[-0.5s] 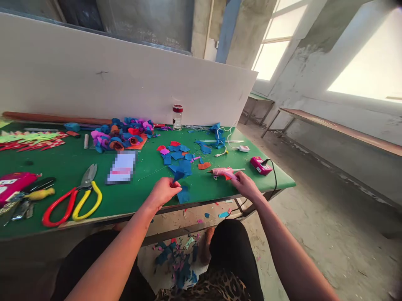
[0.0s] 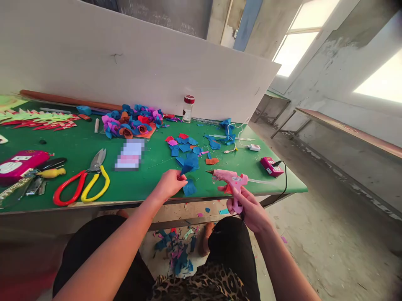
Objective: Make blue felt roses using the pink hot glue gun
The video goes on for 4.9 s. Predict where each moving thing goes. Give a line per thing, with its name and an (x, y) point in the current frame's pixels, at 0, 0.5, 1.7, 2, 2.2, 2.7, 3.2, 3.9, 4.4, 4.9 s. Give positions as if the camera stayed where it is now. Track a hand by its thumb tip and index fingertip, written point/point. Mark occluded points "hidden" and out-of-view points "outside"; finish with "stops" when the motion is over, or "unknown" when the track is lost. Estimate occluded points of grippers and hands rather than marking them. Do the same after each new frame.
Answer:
pink hot glue gun: (232, 181) (217, 186) (210, 188) (210, 187) (210, 188) (211, 186) (213, 186) stops
right hand: (234, 188)/(226, 189) (218, 195)/(210, 194) (212, 198)/(206, 194) (212, 198)/(206, 193) (213, 198)/(206, 193) (214, 197)/(207, 191) (217, 196)/(208, 188) stops

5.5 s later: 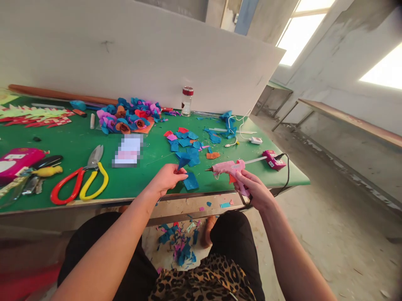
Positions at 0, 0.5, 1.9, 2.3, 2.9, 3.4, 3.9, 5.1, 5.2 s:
blue felt rose on a stem: (186, 159) (172, 151) (182, 150) (183, 150) (189, 151) (191, 153) (192, 157) stops
blue felt petal: (190, 181) (190, 181) (216, 149) (201, 152) (197, 153) (198, 152) hidden hidden hidden
left hand: (189, 176)/(185, 175) (182, 169)/(176, 167) (182, 165)/(182, 169) (190, 168)/(185, 167) (194, 172)/(188, 171) (195, 173)/(191, 173) (193, 172)/(194, 175) stops
right hand: (236, 172)/(234, 179) (235, 165)/(235, 172) (222, 155)/(217, 159) (211, 155)/(205, 159) (203, 157)/(196, 163) (205, 159)/(199, 166) (204, 161)/(197, 165) (206, 162)/(201, 176) (207, 162)/(201, 176)

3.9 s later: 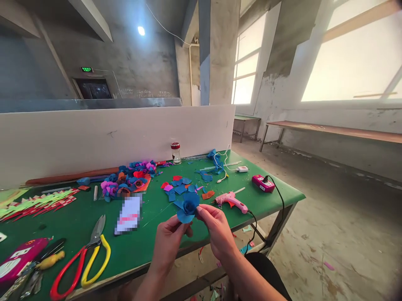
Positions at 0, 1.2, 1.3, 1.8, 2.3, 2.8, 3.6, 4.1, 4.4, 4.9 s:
left hand: (192, 220)/(194, 223) (193, 220)/(195, 224) (193, 220)/(194, 226) (192, 221)/(195, 224) (193, 220)/(195, 221) (195, 216)/(195, 216) (193, 220)/(195, 217) (183, 215)/(182, 214) (185, 216)/(182, 215) (181, 214)/(182, 215)
right hand: (197, 208)/(193, 213) (199, 208)/(198, 222) (199, 208)/(198, 222) (198, 210)/(195, 215) (199, 212)/(195, 210) (189, 216)/(190, 213) (192, 214)/(192, 211) (189, 217)/(189, 213) (189, 217)/(188, 211) (190, 217)/(189, 215)

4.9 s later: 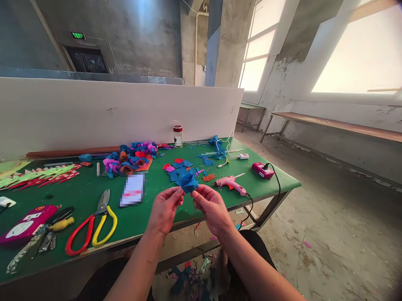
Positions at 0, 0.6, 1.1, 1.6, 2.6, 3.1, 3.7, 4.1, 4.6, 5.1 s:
pink hot glue gun: (229, 181) (229, 181) (229, 181) (229, 181) (229, 181) (229, 181) (230, 181) (230, 173) (214, 186) (211, 188)
blue felt rose on a stem: (188, 181) (188, 183) (188, 182) (187, 189) (190, 183) (190, 182) (187, 181) (184, 183) (179, 180) (180, 181)
left hand: (184, 190)/(184, 191) (188, 195)/(188, 188) (187, 192)/(185, 188) (187, 197)/(186, 190) (193, 196)/(194, 191) (195, 194)/(192, 190) (192, 191)/(188, 191) (187, 192)/(185, 192) (184, 191)/(181, 192) (184, 191)/(182, 192)
right hand: (193, 192)/(192, 191) (191, 195)/(192, 194) (192, 194)/(194, 188) (194, 199)/(192, 193) (198, 194)/(197, 193) (194, 197)/(193, 196) (234, 183)/(242, 187) (235, 182)/(234, 182) (216, 193)/(212, 194) (213, 198)/(210, 201)

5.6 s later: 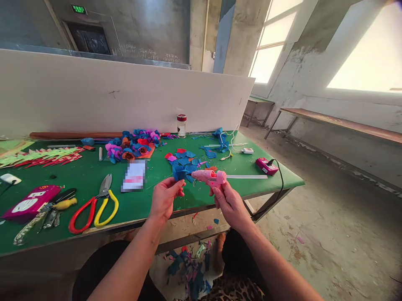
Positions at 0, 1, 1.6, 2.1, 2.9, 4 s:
pink hot glue gun: (214, 178) (212, 183) (207, 183) (206, 182) (216, 179) (234, 168)
right hand: (215, 189)/(209, 187) (215, 194)/(210, 195) (210, 195)/(204, 189) (210, 194)/(205, 185) (219, 187)/(213, 192) (236, 172)/(230, 176)

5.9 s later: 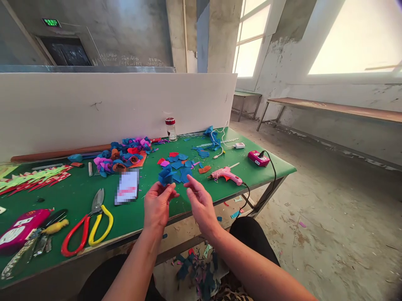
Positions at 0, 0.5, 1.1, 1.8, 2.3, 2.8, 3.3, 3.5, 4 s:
blue felt rose on a stem: (166, 176) (182, 179) (184, 174) (183, 178) (183, 178) (185, 176) (185, 175) (181, 177) (177, 180)
left hand: (177, 185)/(171, 185) (190, 190)/(185, 188) (184, 188)/(182, 185) (182, 188)/(179, 185) (183, 187)/(177, 183) (179, 184)/(170, 181) (185, 187)/(186, 185) (189, 189)/(188, 187) (186, 189)/(183, 188)
right hand: (187, 189)/(185, 177) (189, 189)/(184, 184) (193, 189)/(191, 183) (190, 194)/(188, 188) (188, 195)/(186, 188) (192, 191)/(195, 185) (194, 188)/(197, 185) (190, 190)/(194, 187) (192, 187)/(183, 183)

